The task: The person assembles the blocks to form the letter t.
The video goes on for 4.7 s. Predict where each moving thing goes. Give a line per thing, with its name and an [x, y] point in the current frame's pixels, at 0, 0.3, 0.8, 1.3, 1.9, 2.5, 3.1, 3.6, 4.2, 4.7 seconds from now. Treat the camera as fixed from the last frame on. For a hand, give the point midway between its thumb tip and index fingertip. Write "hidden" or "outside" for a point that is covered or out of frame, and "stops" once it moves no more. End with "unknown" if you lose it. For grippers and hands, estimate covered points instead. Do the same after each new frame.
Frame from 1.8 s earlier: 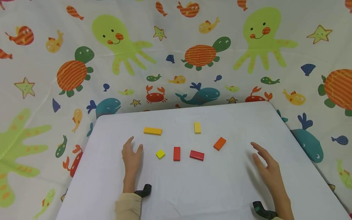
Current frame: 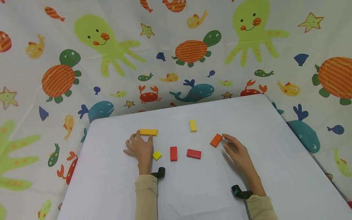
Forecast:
long yellow block: [148, 132] [148, 132] [148, 132] [148, 132] [149, 132] [155, 132] [160, 129] [175, 130] [185, 131] [194, 134]
left hand: [141, 134] [143, 132] [147, 131] [148, 132] [149, 131] [156, 131] [160, 129] [173, 130] [182, 131] [190, 134]

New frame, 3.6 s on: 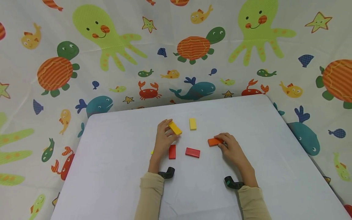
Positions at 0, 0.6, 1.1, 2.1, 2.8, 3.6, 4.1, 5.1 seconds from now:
long yellow block: [174, 128] [185, 130] [193, 133] [211, 142] [221, 149] [223, 155] [222, 156] [220, 149]
left hand: [172, 128] [182, 130] [190, 133] [209, 143] [218, 150] [219, 156] [219, 158] [217, 152]
right hand: [215, 142] [216, 142] [217, 141] [216, 141] [220, 139] [221, 149] [221, 152] [219, 146]

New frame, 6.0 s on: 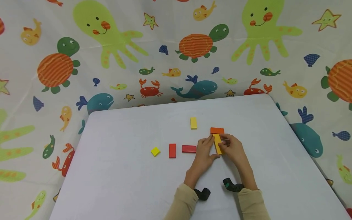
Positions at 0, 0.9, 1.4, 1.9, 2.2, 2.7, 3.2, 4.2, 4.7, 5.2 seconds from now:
right hand: [217, 141] [220, 137] [219, 128] [219, 129] [219, 130] [223, 129] [225, 128] [220, 129] [217, 132] [217, 132]

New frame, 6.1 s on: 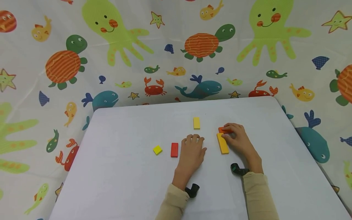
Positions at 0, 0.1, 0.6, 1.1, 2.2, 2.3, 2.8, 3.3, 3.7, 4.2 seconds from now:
red block: [191, 149] [191, 149] [191, 149] [193, 150] [197, 143] [198, 142] [202, 136] [207, 135] [210, 134] [212, 133]
left hand: [202, 145] [200, 145] [193, 148] [189, 150] [193, 143] [194, 142] [198, 136] [204, 135] [206, 134] [209, 133]

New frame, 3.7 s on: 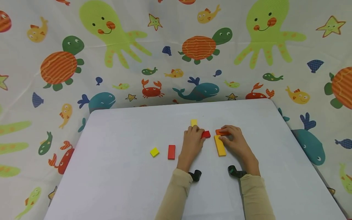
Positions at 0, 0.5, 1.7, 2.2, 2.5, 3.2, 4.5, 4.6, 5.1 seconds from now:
red block: [205, 134] [208, 134] [211, 133] [214, 134] [212, 135] stops
left hand: [202, 135] [204, 134] [209, 133] [213, 136] [213, 139] [213, 139] [201, 128] [200, 127] [194, 128]

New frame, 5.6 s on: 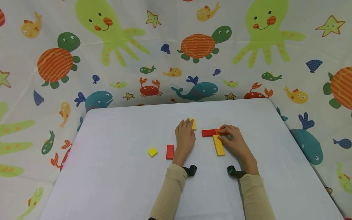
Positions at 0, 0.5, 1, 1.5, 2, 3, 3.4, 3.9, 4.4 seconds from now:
short pale yellow rectangular block: [193, 124] [195, 123] [199, 123] [202, 122] [205, 122] [211, 122] stops
left hand: [190, 125] [192, 124] [197, 125] [199, 125] [201, 124] [207, 125] stops

